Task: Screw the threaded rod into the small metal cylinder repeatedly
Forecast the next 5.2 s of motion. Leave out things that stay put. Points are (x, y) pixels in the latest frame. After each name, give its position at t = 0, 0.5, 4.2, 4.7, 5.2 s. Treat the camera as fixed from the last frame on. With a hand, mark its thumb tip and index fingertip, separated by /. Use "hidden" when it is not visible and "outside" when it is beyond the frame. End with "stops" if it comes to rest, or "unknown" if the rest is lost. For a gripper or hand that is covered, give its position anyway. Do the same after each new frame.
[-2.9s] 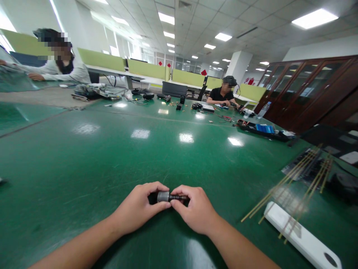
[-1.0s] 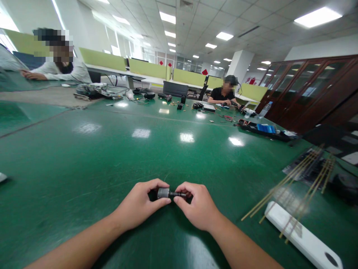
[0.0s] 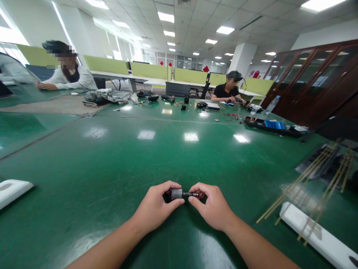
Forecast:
right hand: (192, 197)/(190, 197) (192, 198)/(190, 196) outside/(167, 248) outside/(167, 248) (181, 189)/(178, 180)

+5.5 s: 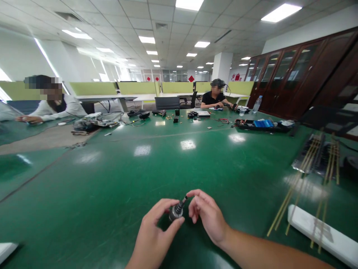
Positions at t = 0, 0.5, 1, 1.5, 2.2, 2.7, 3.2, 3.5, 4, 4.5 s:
metal coil spring: (180, 205) (184, 207) (185, 209) (186, 210) (186, 210) (187, 210) (187, 210) (188, 210) (188, 208) (191, 205)
right hand: (196, 196)/(189, 195) (188, 216)/(188, 191) (188, 222)/(184, 199) (185, 217)/(182, 211) (185, 214)/(183, 212) (185, 213)/(183, 212) (185, 215)/(185, 213) (185, 214)/(185, 213) (186, 211)/(187, 212) (188, 205)/(189, 209)

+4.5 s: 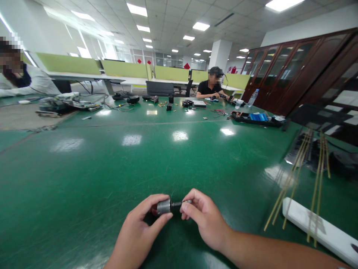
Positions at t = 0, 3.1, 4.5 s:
right hand: (183, 204)/(184, 207) (186, 253)/(169, 244) (180, 262)/(165, 251)

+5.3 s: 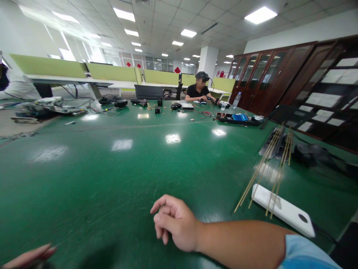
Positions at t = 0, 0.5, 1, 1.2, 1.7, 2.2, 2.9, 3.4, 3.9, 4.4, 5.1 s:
metal coil spring: hidden (145, 209) (149, 210) (150, 210) (153, 211) stops
right hand: (154, 217)/(153, 213) (157, 213)/(159, 195) (159, 217)/(156, 197) (158, 221)/(152, 204) (154, 220)/(149, 212) (154, 220)/(151, 214) (154, 220)/(151, 214) (154, 220)/(153, 214) stops

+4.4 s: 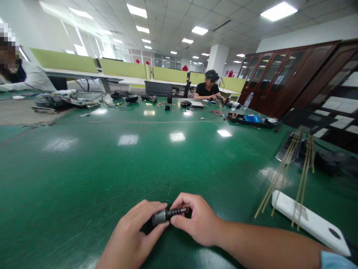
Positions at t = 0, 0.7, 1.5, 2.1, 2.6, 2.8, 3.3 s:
metal cylinder with shaft: (160, 217) (159, 217) (157, 216) (155, 215) (154, 214) stops
metal coil spring: (173, 212) (173, 212) (175, 211) (177, 209) (178, 207) (180, 206) (185, 199)
left hand: (163, 223)/(166, 209) (163, 221)/(165, 207) (161, 221)/(163, 207) (159, 219)/(161, 205) (159, 219)/(160, 203) (158, 220)/(160, 203) (157, 218)/(157, 202)
right hand: (174, 221)/(173, 214) (174, 222)/(174, 215) (174, 218)/(175, 213) (174, 216)/(175, 211) (174, 213)/(177, 209) (175, 213)/(178, 209) (180, 202)/(183, 202)

